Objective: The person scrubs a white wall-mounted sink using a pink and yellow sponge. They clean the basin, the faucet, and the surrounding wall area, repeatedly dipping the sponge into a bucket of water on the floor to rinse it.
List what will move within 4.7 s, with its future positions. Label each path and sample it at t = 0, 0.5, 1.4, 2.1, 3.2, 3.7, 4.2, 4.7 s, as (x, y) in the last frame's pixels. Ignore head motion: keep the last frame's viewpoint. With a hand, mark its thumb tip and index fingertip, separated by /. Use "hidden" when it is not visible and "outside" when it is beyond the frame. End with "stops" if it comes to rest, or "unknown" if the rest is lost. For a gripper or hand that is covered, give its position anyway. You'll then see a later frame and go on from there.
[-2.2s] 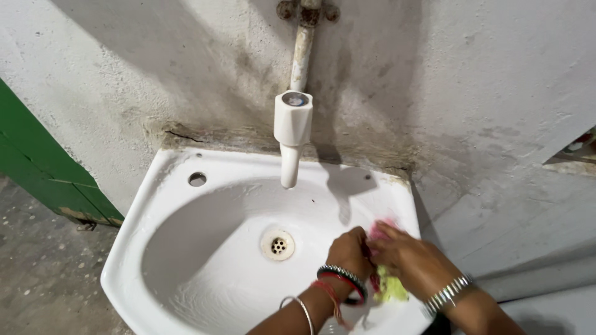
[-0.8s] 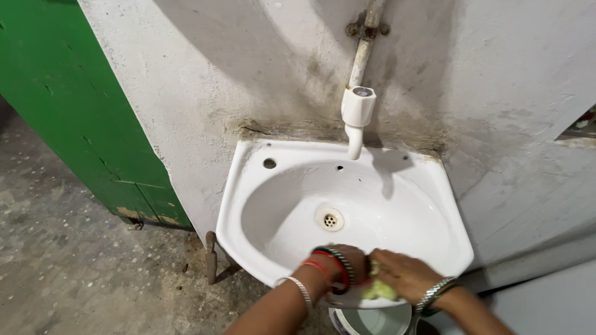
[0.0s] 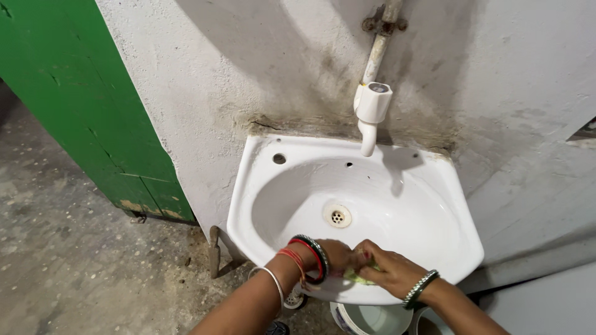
pink and yellow scrubbing sponge: (359, 272) (297, 241) (321, 251) (291, 241) (352, 256) (357, 260) (392, 267) (317, 260)
left hand: (363, 262)/(348, 273) (287, 241)/(284, 244) (304, 250)/(301, 247) (278, 242)/(282, 235) (342, 260)/(343, 243) (345, 259)/(345, 248) (385, 261)/(376, 249) (309, 255)/(308, 248)
right hand: (359, 273)/(359, 264) (302, 246)/(306, 238) (313, 251)/(314, 252) (290, 245)/(300, 233) (360, 259)/(352, 235) (367, 268)/(357, 240) (408, 275)/(391, 249) (333, 269)/(322, 241)

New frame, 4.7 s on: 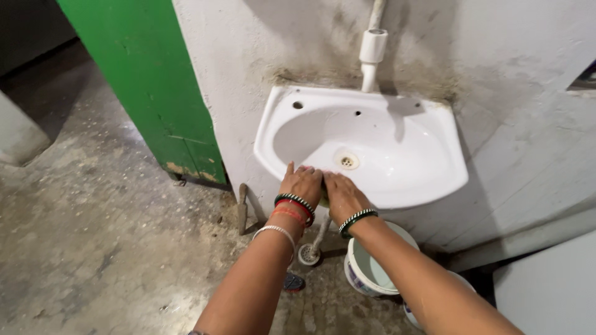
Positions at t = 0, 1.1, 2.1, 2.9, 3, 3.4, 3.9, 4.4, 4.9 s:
pink and yellow scrubbing sponge: (323, 188) (439, 161) (430, 147) (421, 126) (420, 128) (428, 147) (430, 145) (421, 123) (435, 172)
left hand: (316, 183)/(316, 180) (427, 168)/(433, 152) (425, 147)/(427, 145) (418, 134)/(413, 136) (417, 135)/(412, 139) (423, 149)/(423, 148) (427, 149)/(426, 145) (420, 129)/(417, 130) (428, 189)/(428, 170)
right hand: (336, 196)/(328, 173) (454, 174)/(438, 156) (443, 158)/(431, 139) (430, 139)/(422, 126) (429, 139)/(419, 124) (442, 162)/(430, 139) (445, 161)/(431, 141) (428, 140)/(422, 122) (451, 195)/(435, 167)

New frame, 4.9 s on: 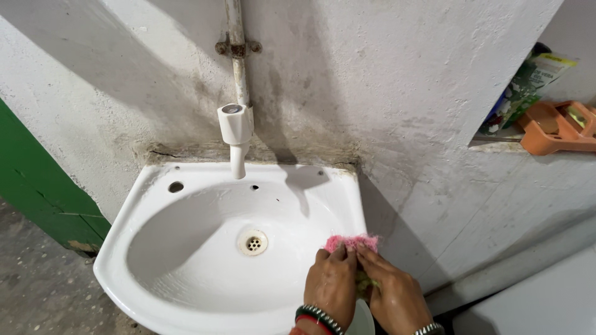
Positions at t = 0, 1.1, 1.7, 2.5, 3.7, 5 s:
pink and yellow scrubbing sponge: (356, 255) (353, 214) (344, 286) (164, 273) (172, 189) (191, 164)
left hand: (348, 280)/(348, 252) (353, 231)/(347, 217) (336, 307)/(337, 286) (150, 300)/(157, 271) (171, 204)/(166, 188) (191, 177)/(190, 172)
right hand: (376, 286)/(356, 247) (377, 237)/(356, 212) (364, 316)/(347, 286) (186, 296)/(175, 270) (192, 202)/(176, 188) (207, 180)/(195, 168)

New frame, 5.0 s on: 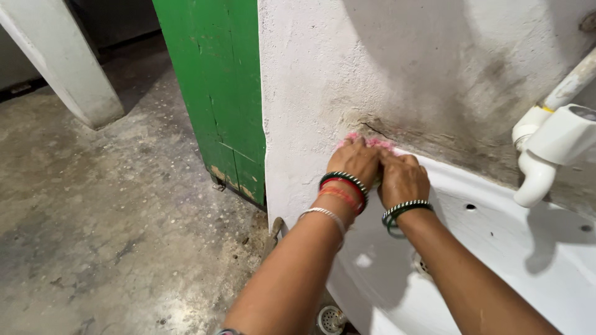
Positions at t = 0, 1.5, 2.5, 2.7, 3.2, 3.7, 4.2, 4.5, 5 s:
pink and yellow scrubbing sponge: (375, 149) (341, 267) (376, 302) (341, 255) (359, 278) (367, 290) (334, 231) (363, 270) outside
left hand: (372, 163)/(369, 156) (328, 267)/(341, 252) (357, 312)/(383, 280) (326, 261)/(347, 234) (344, 278)/(368, 248) (351, 292)/(370, 259) (324, 233)/(334, 207) (348, 272)/(361, 244) outside
right hand: (388, 173)/(378, 155) (363, 284)/(345, 258) (401, 333)/(390, 291) (344, 276)/(352, 247) (362, 312)/(372, 267) (365, 327)/(363, 290) (324, 263)/(332, 228) (378, 296)/(366, 272) outside

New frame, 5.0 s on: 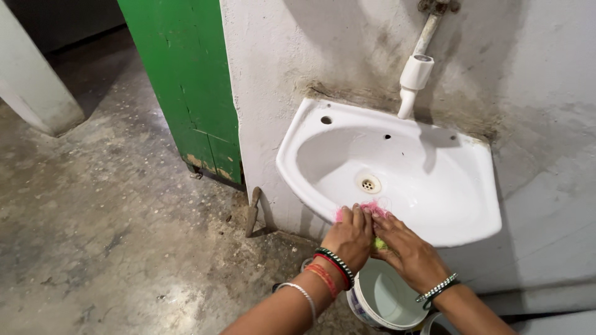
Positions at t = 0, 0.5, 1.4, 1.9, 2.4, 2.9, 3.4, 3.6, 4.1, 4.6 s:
pink and yellow scrubbing sponge: (372, 223) (310, 181) (353, 216) (303, 168) (300, 165) (351, 205) (436, 222) (465, 216) (461, 223) (372, 219)
left hand: (367, 236)/(365, 209) (299, 190)/(307, 165) (340, 226)/(347, 200) (293, 175)/(298, 157) (292, 173)/(296, 157) (341, 217)/(340, 204) (430, 237)/(424, 228) (463, 233)/(455, 222) (454, 242)/(448, 230) (362, 231)/(364, 213)
right hand: (380, 253)/(377, 226) (310, 200)/(309, 188) (362, 240)/(356, 213) (301, 187)/(304, 165) (298, 188)/(303, 161) (367, 223)/(353, 204) (459, 249)/(440, 223) (496, 236)/(469, 216) (472, 245)/(462, 224) (384, 244)/(374, 219)

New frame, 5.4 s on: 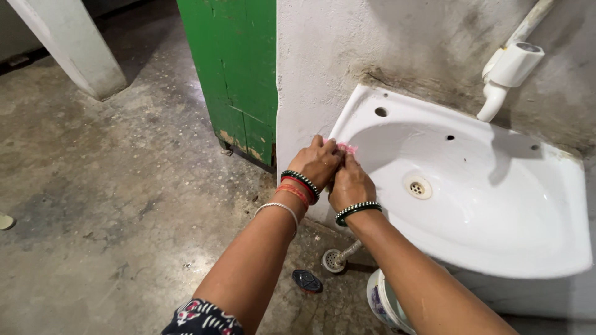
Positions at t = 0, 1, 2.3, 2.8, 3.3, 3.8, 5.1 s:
pink and yellow scrubbing sponge: (342, 158) (509, 260) (541, 154) (547, 211) (535, 158) (555, 220) (549, 129)
left hand: (332, 162)/(334, 153) (496, 277)/(507, 247) (532, 157)/(535, 151) (533, 210)/(543, 200) (523, 162)/(525, 154) (549, 219)/(557, 212) (580, 165)/(570, 149)
right hand: (332, 181)/(341, 152) (519, 280)/(507, 255) (542, 167)/(541, 153) (548, 224)/(545, 204) (544, 167)/(533, 153) (557, 234)/(558, 211) (549, 169)/(559, 159)

